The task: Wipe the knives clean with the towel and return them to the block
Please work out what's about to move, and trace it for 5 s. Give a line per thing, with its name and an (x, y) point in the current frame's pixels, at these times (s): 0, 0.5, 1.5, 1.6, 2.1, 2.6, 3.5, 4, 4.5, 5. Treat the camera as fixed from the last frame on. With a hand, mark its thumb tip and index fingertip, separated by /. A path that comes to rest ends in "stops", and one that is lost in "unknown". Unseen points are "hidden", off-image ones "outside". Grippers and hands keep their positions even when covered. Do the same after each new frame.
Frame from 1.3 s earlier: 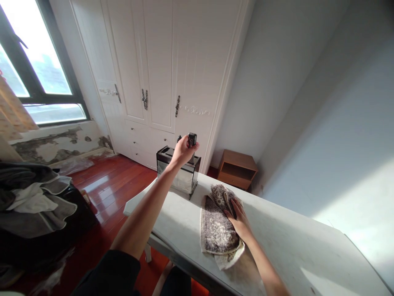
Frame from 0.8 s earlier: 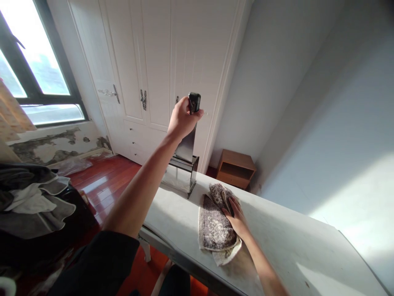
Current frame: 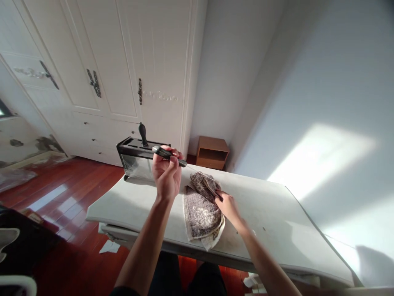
black-handled steel cleaver: (175, 160) (199, 180) (207, 175) (211, 176) (221, 183) (223, 186) (214, 176) (215, 170) (213, 172) (211, 175)
brown patterned towel: (203, 210) (212, 214) (220, 212) (221, 214) (221, 212) (220, 215) (224, 206) (215, 212) stops
left hand: (181, 158)/(171, 152) (183, 179)/(182, 188) (198, 185)/(194, 189) (205, 188)/(201, 192) (207, 198)/(208, 202) (214, 201)/(212, 201) (218, 193)/(213, 195) (214, 197)/(214, 198) unknown
right hand: (216, 196)/(213, 192) (234, 195)/(232, 199) (239, 183)/(228, 187) (236, 185)/(225, 189) (235, 185)/(228, 186) (234, 186)/(230, 187) (248, 181)/(248, 189) (211, 187)/(209, 177) (215, 196)/(211, 186) (223, 185)/(224, 180)

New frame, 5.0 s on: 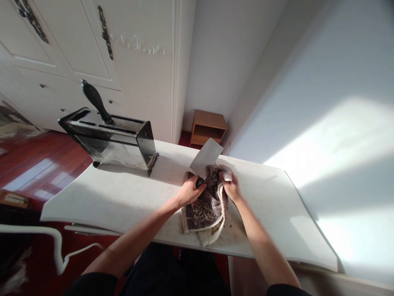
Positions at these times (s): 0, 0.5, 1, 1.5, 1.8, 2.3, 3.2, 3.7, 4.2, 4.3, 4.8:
black-handled steel cleaver: (204, 162) (209, 163) (221, 160) (217, 164) (209, 164) (209, 163) (209, 163) (211, 164) (224, 165) (224, 165) (215, 174)
brown patterned towel: (206, 206) (205, 206) (203, 210) (200, 213) (200, 211) (202, 210) (200, 211) (200, 210) (200, 212) (200, 212) (210, 203)
left hand: (207, 185)/(203, 185) (208, 187)/(206, 187) (206, 190)/(207, 186) (203, 191)/(209, 185) (207, 189)/(205, 186) (205, 188)/(205, 185) (205, 187)/(204, 186) (205, 189)/(204, 187) (203, 193)/(204, 191) (205, 194)/(203, 192) (206, 194)/(201, 194)
right hand: (218, 175)/(220, 169) (228, 168)/(228, 160) (217, 173)/(217, 164) (210, 182)/(199, 175) (215, 181)/(205, 176) (219, 181)/(211, 177) (212, 184)/(203, 182) (222, 181)/(222, 169) (214, 181)/(209, 171) (219, 178)/(216, 167) (238, 169)/(237, 161)

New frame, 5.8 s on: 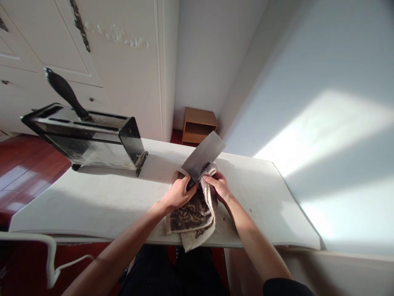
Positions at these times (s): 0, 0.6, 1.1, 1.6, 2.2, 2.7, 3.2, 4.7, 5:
black-handled steel cleaver: (201, 160) (201, 161) (201, 160) (200, 165) (201, 176) (202, 174) (202, 171) (197, 157) (203, 163)
brown patterned towel: (195, 210) (194, 213) (193, 213) (200, 199) (202, 201) (202, 203) (202, 201) (201, 196) (203, 193)
left hand: (197, 185)/(196, 183) (194, 187)/(195, 185) (195, 186)/(195, 184) (196, 187)/(195, 185) (189, 198)/(185, 196) (192, 196)/(187, 195) (195, 193)/(189, 192) (189, 179)/(187, 174) (188, 179)/(187, 172)
right hand: (204, 177)/(205, 175) (199, 182)/(200, 178) (201, 177)/(203, 174) (225, 163)/(226, 162) (234, 160)/(231, 156) (234, 161)/(229, 157) (238, 160)/(230, 157) (228, 162)/(217, 159) (237, 161)/(227, 156)

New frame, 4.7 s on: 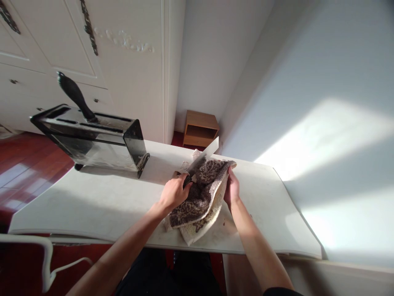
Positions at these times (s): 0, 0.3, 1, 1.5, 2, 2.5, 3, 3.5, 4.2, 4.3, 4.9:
black-handled steel cleaver: (199, 160) (205, 166) (207, 171) (206, 163) (204, 160) (195, 156) (202, 162) (204, 161) (205, 166) (205, 166) (200, 164)
brown patterned towel: (202, 200) (204, 197) (200, 204) (197, 207) (196, 211) (197, 207) (198, 206) (196, 212) (197, 210) (196, 210) (199, 203)
left hand: (190, 182)/(188, 177) (189, 182)/(188, 175) (186, 181)/(186, 173) (194, 181)/(189, 180) (197, 179)/(190, 180) (190, 176)/(185, 175) (192, 181)/(190, 179) (194, 189)/(191, 181) (192, 186)/(193, 182) (192, 186)/(192, 181) (189, 181)/(188, 179)
right hand: (229, 167)/(219, 163) (239, 165)/(228, 160) (231, 166)/(225, 164) (213, 174)/(212, 172) (204, 182)/(204, 180) (220, 170)/(220, 172) (229, 171)/(229, 170) (197, 194)/(192, 181) (211, 178)/(212, 162) (213, 177)/(214, 161) (225, 168)/(223, 170)

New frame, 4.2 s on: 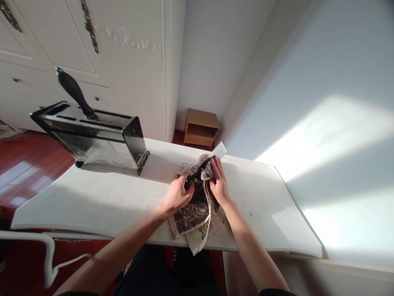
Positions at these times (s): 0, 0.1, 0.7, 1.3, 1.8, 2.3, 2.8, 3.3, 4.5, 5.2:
black-handled steel cleaver: (204, 164) (205, 164) (200, 162) (201, 170) (212, 163) (209, 173) (208, 171) (204, 161) (212, 164) (195, 152)
brown patterned towel: (196, 208) (196, 208) (199, 201) (203, 202) (204, 206) (209, 201) (210, 202) (208, 202) (188, 218) (192, 210)
left hand: (191, 184)/(192, 180) (192, 184)/(192, 179) (189, 178)/(188, 177) (191, 185)/(192, 183) (192, 187)/(193, 182) (194, 189)/(193, 187) (195, 185)/(193, 184) (195, 179)/(191, 179) (196, 175)/(194, 179) (190, 174)/(184, 169)
right hand: (211, 176)/(212, 160) (212, 175)/(214, 159) (225, 166)/(223, 168) (217, 172)/(221, 168) (208, 177)/(202, 169) (232, 166)/(230, 162) (234, 167)/(235, 173) (229, 166)/(229, 166) (209, 175)/(209, 177) (217, 170)/(215, 170)

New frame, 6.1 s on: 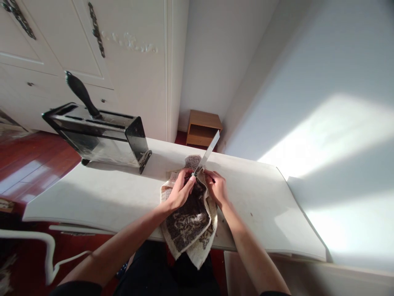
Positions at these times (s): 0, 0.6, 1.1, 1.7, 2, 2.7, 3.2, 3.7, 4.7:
black-handled steel cleaver: (206, 155) (192, 150) (193, 149) (201, 151) (226, 155) (227, 155) (223, 151) (204, 150) (186, 142)
right hand: (207, 176)/(200, 172) (207, 174)/(205, 170) (194, 185)/(193, 170) (192, 183)/(192, 174) (206, 175)/(208, 170) (213, 171)/(212, 170) (204, 179)/(205, 175) (197, 184)/(198, 177) (201, 177)/(201, 173)

